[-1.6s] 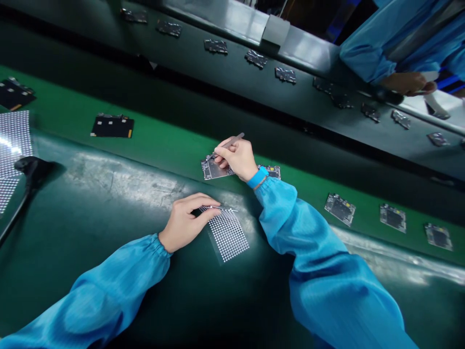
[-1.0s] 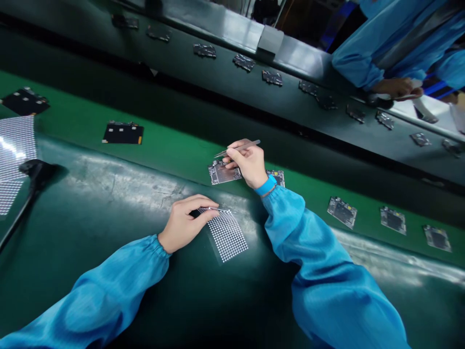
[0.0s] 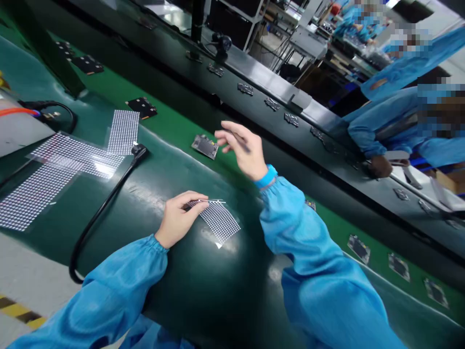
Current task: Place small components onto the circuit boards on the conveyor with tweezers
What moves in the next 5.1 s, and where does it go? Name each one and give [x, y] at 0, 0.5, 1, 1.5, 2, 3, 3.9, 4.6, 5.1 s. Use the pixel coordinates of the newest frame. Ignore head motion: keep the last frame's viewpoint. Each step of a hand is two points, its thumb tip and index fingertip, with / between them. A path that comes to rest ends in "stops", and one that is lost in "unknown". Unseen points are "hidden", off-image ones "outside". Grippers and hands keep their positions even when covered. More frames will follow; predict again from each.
metal tweezers: [238, 140] [249, 189] [244, 190] [244, 190] [243, 189] [242, 149] [235, 145] [235, 162] [235, 180]
black circuit board: [142, 108] [142, 108] [142, 108] [142, 108] [142, 108] [142, 108] [142, 108] [205, 140] [198, 147]
right hand: [224, 134]/[219, 127] [233, 194]/[234, 192] [228, 197]/[232, 195] [227, 198]/[231, 196] [226, 197]/[231, 195] [229, 151]/[232, 152] [226, 140]/[221, 139] [201, 132]/[206, 120] [225, 184]/[221, 182]

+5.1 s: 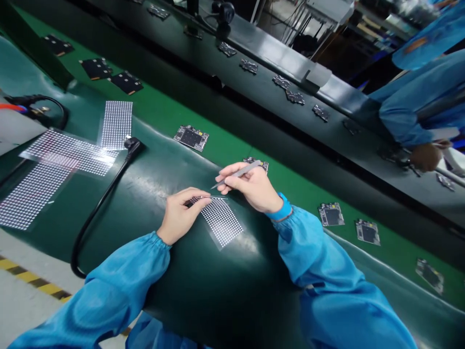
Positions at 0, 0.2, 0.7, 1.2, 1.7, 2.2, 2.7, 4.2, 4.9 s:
metal tweezers: [237, 174] [230, 184] [230, 182] [229, 181] [229, 182] [236, 160] [234, 136] [266, 157] hidden
clear sheet of small white dots: [221, 220] [221, 220] [222, 221] [221, 221] [221, 221] [221, 222] [222, 222] [216, 217] [248, 224]
left hand: [209, 198]/[210, 198] [208, 198]/[209, 198] [209, 198]/[209, 198] [209, 198]/[209, 199] [209, 199]/[208, 200] [209, 199]/[210, 200] [208, 199]/[209, 198] [205, 198]/[203, 193] [249, 205]/[245, 199]
right hand: [225, 179]/[222, 177] [222, 189]/[220, 181] [216, 189]/[219, 185] [214, 188]/[218, 185] [214, 189]/[217, 185] [224, 162]/[227, 161] [223, 137]/[227, 137] [259, 168]/[251, 162] [295, 225]/[288, 215]

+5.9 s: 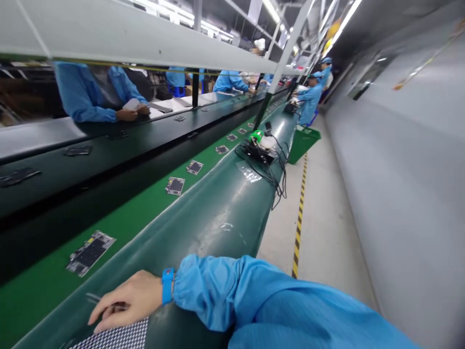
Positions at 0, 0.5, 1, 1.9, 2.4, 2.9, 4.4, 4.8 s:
metal tweezers: [105, 302] hidden hidden [124, 291] [129, 293] [131, 292] [135, 283] [141, 253]
clear sheet of small white dots: hidden hidden [119, 334] [132, 332] [133, 329] [133, 334] [129, 334] [127, 323]
right hand: [94, 336]/[95, 319] [110, 297]/[90, 297] [116, 283]/[116, 285] [110, 328]/[101, 314] [112, 320]/[110, 317] [112, 323]/[110, 318] [123, 307]/[116, 297] [127, 269]/[128, 261]

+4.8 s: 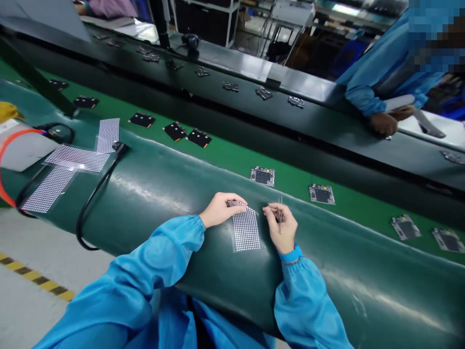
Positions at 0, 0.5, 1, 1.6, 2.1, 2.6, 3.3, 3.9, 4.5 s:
metal tweezers: [280, 213] [262, 174] [244, 130] [215, 117] [179, 118] [212, 126] [261, 175] [258, 173] [256, 173]
clear sheet of small white dots: [246, 229] [208, 211] [202, 202] [201, 195] [194, 189] [198, 194] [230, 197] stops
black circuit board: [198, 138] [198, 138] [223, 141] [234, 161] stops
black circuit board: [174, 131] [174, 131] [174, 131] [195, 123] [197, 133] [198, 140] [210, 147] stops
black circuit board: [142, 119] [142, 119] [142, 119] [142, 119] [161, 126] [181, 146] stops
left hand: [246, 209]/[245, 206] [207, 191]/[207, 188] [196, 182]/[197, 180] [194, 179]/[195, 177] [187, 176]/[188, 174] [190, 179]/[191, 177] [224, 178]/[224, 176] [225, 181]/[226, 180] [225, 181]/[226, 180]
right hand: [267, 209]/[268, 205] [246, 178]/[244, 176] [223, 147]/[226, 136] [196, 135]/[200, 125] [172, 132]/[175, 124] [200, 148]/[202, 136] [256, 167]/[246, 173] [248, 174]/[248, 176] [246, 173]/[247, 176]

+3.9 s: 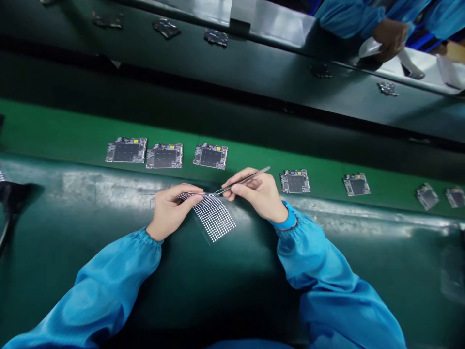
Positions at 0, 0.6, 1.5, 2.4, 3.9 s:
metal tweezers: [243, 180] [240, 180] [238, 180] [225, 199] [244, 173]
clear sheet of small white dots: [214, 217] [214, 218] [210, 218] [206, 220] [204, 219]
right hand: [228, 186]/[230, 185] [225, 186]/[229, 185] [226, 185]/[227, 183] [208, 201]/[209, 198] [233, 174]/[235, 175]

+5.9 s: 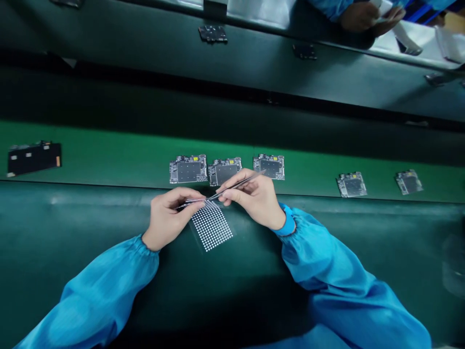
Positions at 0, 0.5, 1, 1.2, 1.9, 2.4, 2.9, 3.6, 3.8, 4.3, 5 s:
metal tweezers: [237, 185] [243, 176] [252, 154] [255, 155] [263, 161] [240, 185] [236, 186] [232, 189] [232, 189] [228, 184] [228, 184]
right hand: [220, 192]/[225, 193] [226, 177]/[231, 178] [237, 156]/[243, 158] [240, 157]/[245, 159] [248, 164]/[251, 166] [219, 195]/[226, 200] [216, 197]/[223, 198] [217, 196]/[221, 198] [215, 197]/[220, 199] [210, 192]/[215, 200] [207, 194]/[213, 199]

